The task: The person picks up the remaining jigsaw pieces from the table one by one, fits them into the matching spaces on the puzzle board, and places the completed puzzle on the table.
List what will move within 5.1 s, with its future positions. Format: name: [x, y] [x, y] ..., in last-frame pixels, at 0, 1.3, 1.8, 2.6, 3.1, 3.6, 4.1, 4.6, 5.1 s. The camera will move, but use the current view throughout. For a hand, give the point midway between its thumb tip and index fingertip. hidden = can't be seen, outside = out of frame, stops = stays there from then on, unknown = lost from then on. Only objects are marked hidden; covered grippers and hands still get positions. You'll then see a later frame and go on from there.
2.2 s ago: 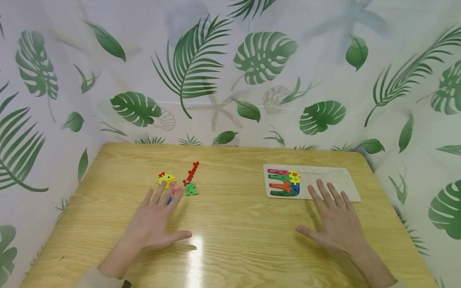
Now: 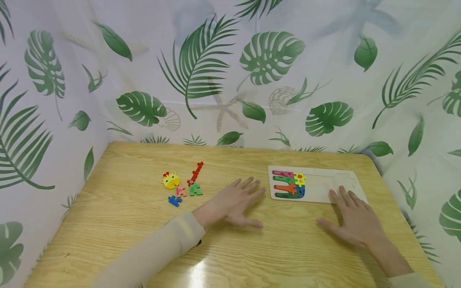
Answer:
wooden giraffe puzzle board: [316, 184] [316, 184] [314, 185] [311, 186] [309, 185] [308, 185] [306, 184] stops
right hand: [324, 200] [328, 203] [327, 200] [324, 196] [323, 194] [321, 191] [319, 188] [318, 186] [315, 184]

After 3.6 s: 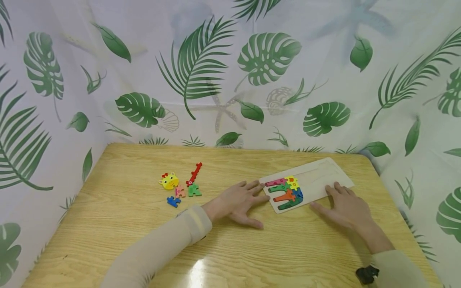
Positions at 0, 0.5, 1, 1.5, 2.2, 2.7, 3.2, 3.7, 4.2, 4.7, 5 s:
wooden giraffe puzzle board: [306, 185] [304, 184] [304, 183] [301, 183] [299, 185] [295, 187] [290, 190] [287, 191] [287, 192] [285, 193] [283, 194]
right hand: [319, 191] [317, 188] [316, 186] [314, 184] [312, 184] [309, 186] [305, 186] [303, 187] [303, 187] [301, 187] [299, 186]

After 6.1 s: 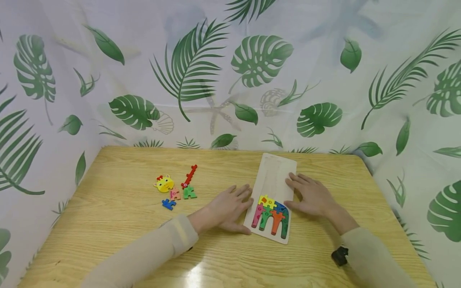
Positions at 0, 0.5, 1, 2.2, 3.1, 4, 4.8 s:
wooden giraffe puzzle board: [272, 196] [268, 197] [265, 199] [257, 202] [252, 204] stops

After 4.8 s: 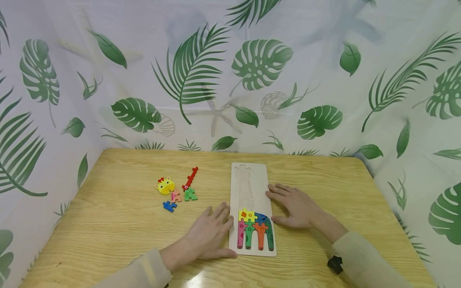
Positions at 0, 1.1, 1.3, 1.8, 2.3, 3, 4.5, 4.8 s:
left hand: [242, 228] [230, 214] [226, 210] [216, 202] [206, 194] [193, 185] [179, 182] [179, 183]

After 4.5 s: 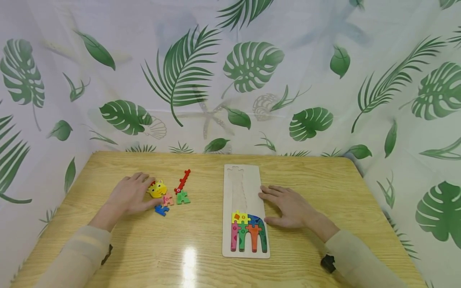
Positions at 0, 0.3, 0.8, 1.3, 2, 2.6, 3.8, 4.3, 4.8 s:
yellow giraffe head piece: [157, 189] [157, 189] [158, 189] [158, 189] [157, 190] [161, 185] [193, 180] [205, 182] [213, 180]
left hand: [172, 185] [171, 186] [171, 186] [171, 186] [171, 185] [176, 181] [204, 177] [214, 178] [222, 176]

